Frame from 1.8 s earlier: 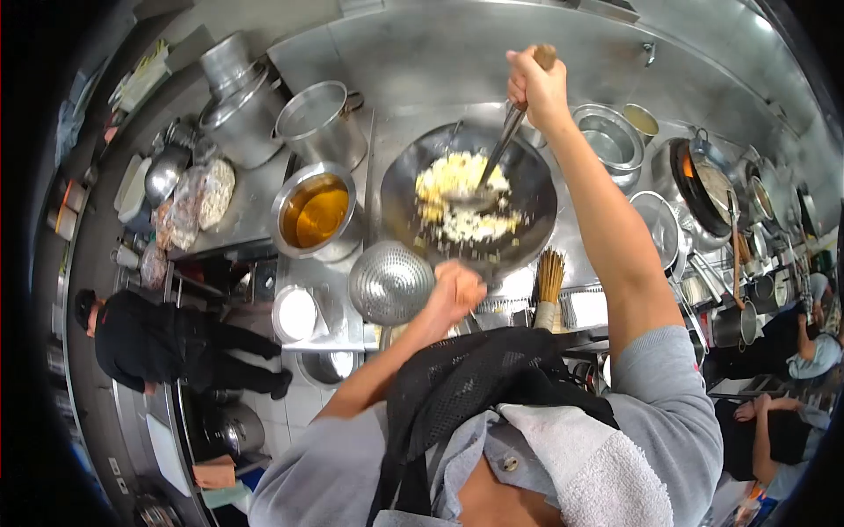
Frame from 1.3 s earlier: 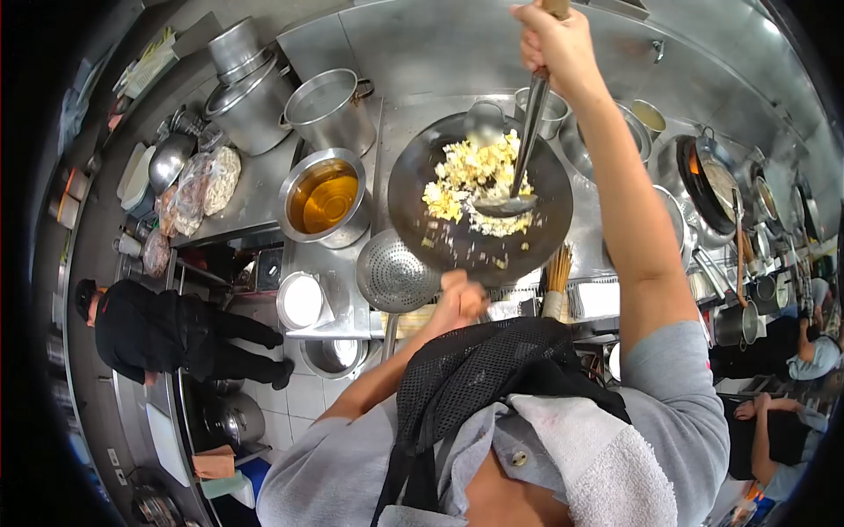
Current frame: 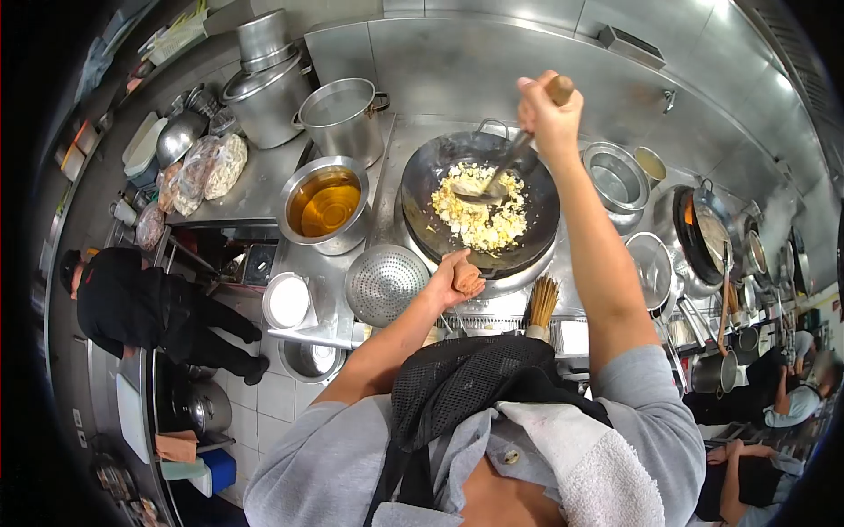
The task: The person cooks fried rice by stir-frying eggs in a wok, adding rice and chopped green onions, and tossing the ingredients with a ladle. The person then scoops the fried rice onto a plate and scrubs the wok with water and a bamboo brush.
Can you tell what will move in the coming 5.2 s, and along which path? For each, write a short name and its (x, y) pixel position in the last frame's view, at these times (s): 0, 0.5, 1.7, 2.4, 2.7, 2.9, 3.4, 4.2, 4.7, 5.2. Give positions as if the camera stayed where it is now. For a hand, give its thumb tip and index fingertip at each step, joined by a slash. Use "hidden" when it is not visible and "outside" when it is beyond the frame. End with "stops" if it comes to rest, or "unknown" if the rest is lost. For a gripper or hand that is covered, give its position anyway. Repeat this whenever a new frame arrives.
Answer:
black wok: (480, 202) (478, 200) (474, 214) (475, 216) (472, 215) (475, 216) (479, 215) (485, 202) (472, 205) (473, 242)
metal ladle with wooden handle: (508, 161) (515, 196) (471, 270) (471, 270) (471, 270) (471, 270) (471, 270) (526, 232) (492, 184) (534, 169)
folded orange cloth: (466, 275) (464, 278) (429, 308) (436, 314) (434, 313) (435, 313) (434, 308) (466, 276) (464, 279) (454, 340)
left hand: (471, 254)/(469, 256) (469, 259)/(470, 261) (434, 291)/(431, 285) (438, 294)/(441, 295) (435, 293)/(439, 294) (438, 293)/(443, 295) (437, 288)/(440, 290) (472, 255)/(465, 253) (465, 264)/(463, 267) (463, 318)/(462, 321)
right hand: (522, 77)/(537, 98) (535, 146)/(543, 165) (532, 360)/(534, 359) (535, 358)/(534, 361) (541, 358)/(539, 360) (544, 359)/(541, 360) (544, 363)/(543, 364) (559, 270)/(568, 257) (511, 125)/(519, 148) (560, 76)/(576, 101)

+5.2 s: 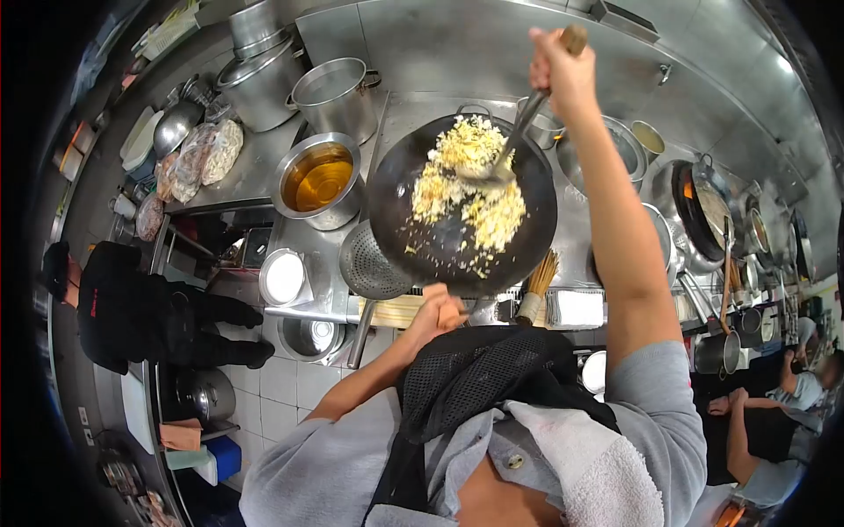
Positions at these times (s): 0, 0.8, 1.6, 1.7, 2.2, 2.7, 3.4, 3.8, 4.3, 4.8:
black wok: (462, 206) (464, 201) (466, 196) (468, 197) (470, 188) (470, 191) (472, 193) stops
metal ladle with wooden handle: (520, 129) (513, 123) (517, 126) (516, 129) (494, 153) (502, 153) (512, 152) (493, 150) (489, 154) (525, 138)
folded orange cloth: (444, 306) (435, 294) (432, 287) (434, 285) (446, 262) (444, 263) (441, 272) (444, 273) (445, 268) (432, 287)
left hand: (453, 284)/(452, 286) (441, 276)/(443, 275) (437, 267)/(441, 267) (439, 265)/(440, 263) (448, 238)/(447, 236) (447, 237)/(450, 245) (442, 251)/(441, 252) (450, 253)/(447, 257) (451, 247)/(448, 253) (436, 265)/(438, 268)
right hand: (532, 28)/(549, 51) (521, 31)/(537, 51) (532, 40)/(544, 58) (525, 20)/(542, 40) (481, 50)/(497, 71) (504, 73)/(515, 89) (507, 40)/(521, 61) (495, 49)/(509, 68) (498, 73)/(505, 91) (546, 61)/(555, 82)

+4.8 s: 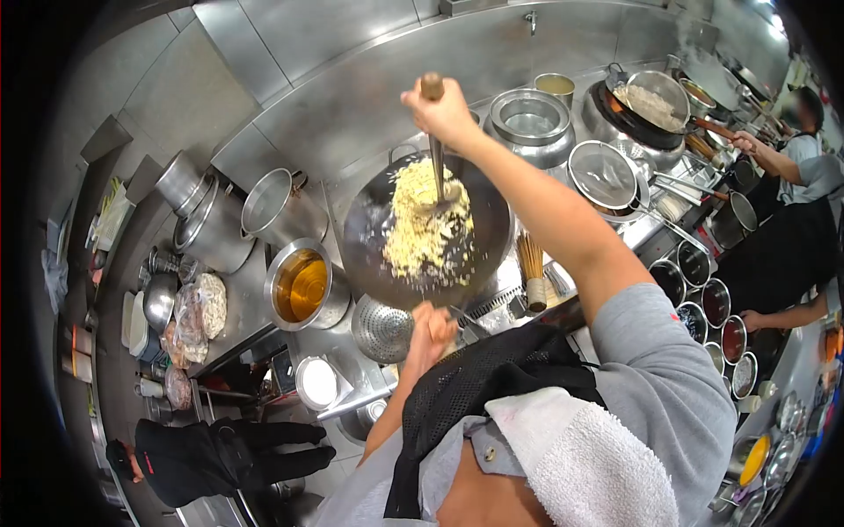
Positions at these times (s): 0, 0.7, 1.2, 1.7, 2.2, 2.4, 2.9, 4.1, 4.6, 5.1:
black wok: (427, 231) (427, 217) (427, 231) (420, 235) (399, 233) (404, 246) (397, 250) (404, 234) (384, 222) (384, 222)
metal ladle with wooden handle: (437, 158) (414, 184) (427, 155) (430, 163) (397, 203) (403, 167) (405, 176) (417, 160) (408, 181) (388, 187)
folded orange cloth: (437, 323) (433, 301) (435, 329) (434, 327) (436, 297) (439, 332) (436, 328) (439, 331) (431, 307) (413, 332)
left hand: (429, 303)/(433, 305) (430, 279)/(427, 285) (436, 315)/(431, 319) (432, 309)/(434, 316) (427, 278)/(428, 277) (436, 317)/(442, 316) (437, 315)/(436, 312) (441, 315)/(448, 314) (436, 298)/(438, 297) (391, 312)/(413, 305)
right hand: (401, 93)/(418, 104) (386, 126)/(400, 137) (392, 90)/(407, 100) (379, 85)/(403, 91) (356, 138)/(373, 143) (381, 91)/(396, 99) (369, 78)/(389, 83) (407, 78)/(430, 91) (394, 121)/(412, 130) (349, 146)/(368, 150)

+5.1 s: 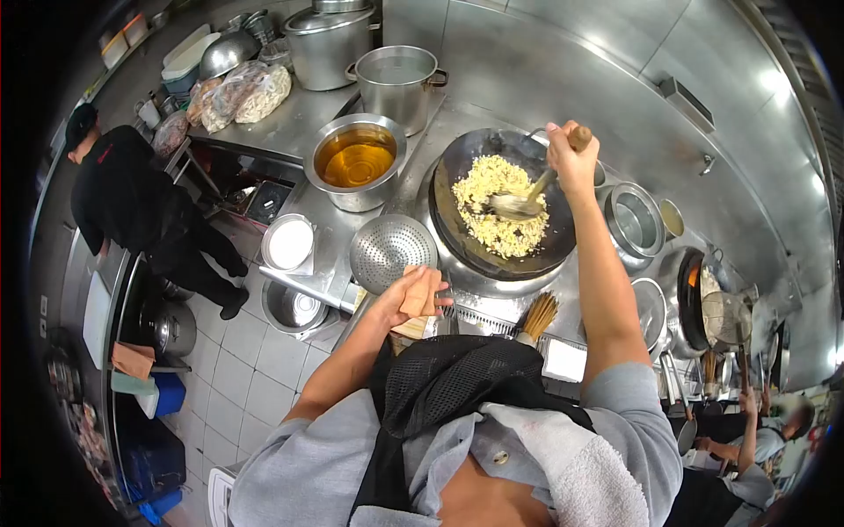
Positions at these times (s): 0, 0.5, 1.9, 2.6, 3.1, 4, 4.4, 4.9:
black wok: (504, 200) (504, 200) (503, 232) (518, 225) (510, 238) (519, 232) (523, 231) (524, 226)
metal ladle with wooden handle: (543, 182) (556, 186) (590, 171) (581, 190) (609, 194) (623, 219) (602, 209) (549, 203)
folded orange cloth: (421, 292) (421, 280) (440, 315) (453, 290) (435, 316) (442, 304) (447, 297) (457, 282)
left hand: (421, 262)/(440, 272) (430, 273)/(435, 276) (457, 301)/(456, 298) (462, 271)/(463, 271) (453, 298)/(452, 304) (453, 290)/(456, 285) (456, 288)/(456, 277) (471, 260)/(470, 261)
right hand: (552, 117)/(562, 139) (582, 104)/(597, 126) (646, 96)/(646, 113) (618, 129)/(618, 145) (650, 118)/(650, 139) (655, 126)/(658, 150) (635, 121)/(641, 145) (582, 133)/(581, 153)

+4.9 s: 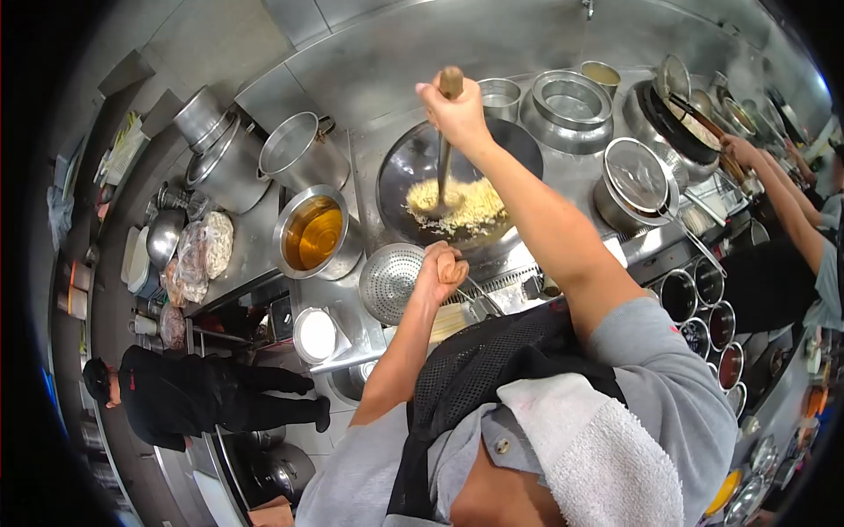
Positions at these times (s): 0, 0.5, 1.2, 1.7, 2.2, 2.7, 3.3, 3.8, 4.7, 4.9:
black wok: (455, 184) (452, 190) (448, 184) (451, 191) (452, 203) (452, 195) (437, 176) (440, 169) (454, 186) (458, 189)
metal ladle with wooden handle: (443, 155) (472, 126) (463, 147) (446, 133) (467, 109) (470, 126) (421, 164) (436, 114) (468, 127) (467, 125)
folded orange cloth: (448, 267) (449, 281) (451, 266) (451, 284) (449, 307) (455, 293) (450, 243) (449, 242) (460, 277) (460, 283)
left hand: (445, 242)/(445, 244) (448, 261)/(451, 260) (444, 241)/(446, 242) (450, 267)/(453, 268) (450, 289)/(456, 292) (460, 279)/(463, 278) (446, 224)/(451, 228) (451, 229)/(451, 227) (455, 258)/(459, 264) (461, 265)/(461, 267)
right hand: (418, 83)/(433, 97) (449, 66)/(461, 78) (432, 74)/(443, 84) (436, 68)/(452, 82) (444, 32)/(467, 41) (470, 30)/(493, 44) (403, 117)/(424, 124) (437, 48)/(453, 59) (404, 36)/(434, 46) (429, 64)/(449, 75)

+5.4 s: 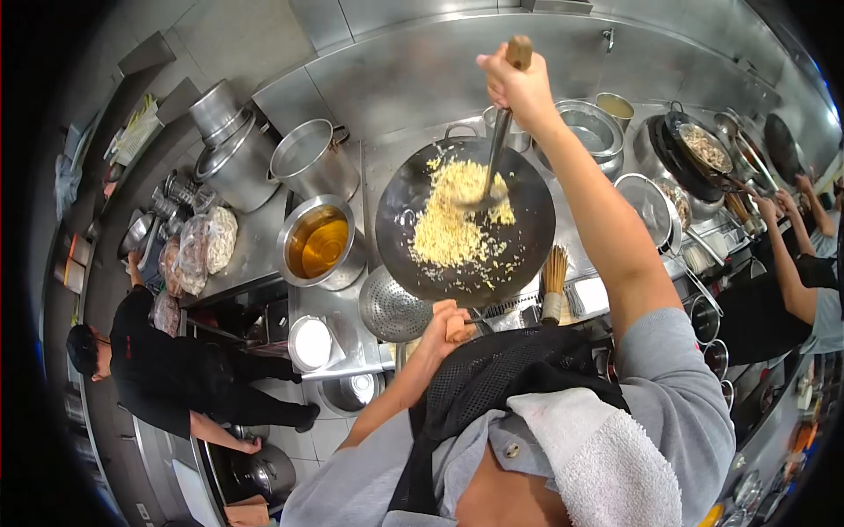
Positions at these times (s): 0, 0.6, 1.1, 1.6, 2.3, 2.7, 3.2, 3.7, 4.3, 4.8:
black wok: (466, 223) (463, 209) (465, 215) (460, 226) (459, 213) (459, 211) (458, 220) (459, 229) (451, 200) (447, 197)
metal ladle with wooden handle: (498, 138) (451, 178) (480, 159) (482, 148) (455, 173) (473, 173) (489, 155) (488, 139) (494, 148) (432, 188)
folded orange cloth: (451, 320) (457, 290) (462, 305) (451, 327) (455, 295) (455, 296) (449, 313) (448, 332) (459, 277) (458, 267)
left hand: (460, 302)/(459, 299) (459, 276)/(461, 276) (462, 289)/(461, 289) (455, 301)/(459, 298) (457, 275)/(453, 275) (455, 273)/(455, 273) (453, 303)/(453, 300) (454, 310)/(457, 307) (453, 257)/(455, 259) (455, 251)/(458, 253)
right hand: (481, 57)/(497, 70) (438, 105)/(452, 118) (464, 91)/(477, 103) (464, 61)/(482, 73) (451, 102)/(465, 114) (457, 102)/(470, 113) (477, 85)/(492, 97) (472, 47)/(494, 59) (513, 18)/(544, 41) (418, 139)/(436, 145)

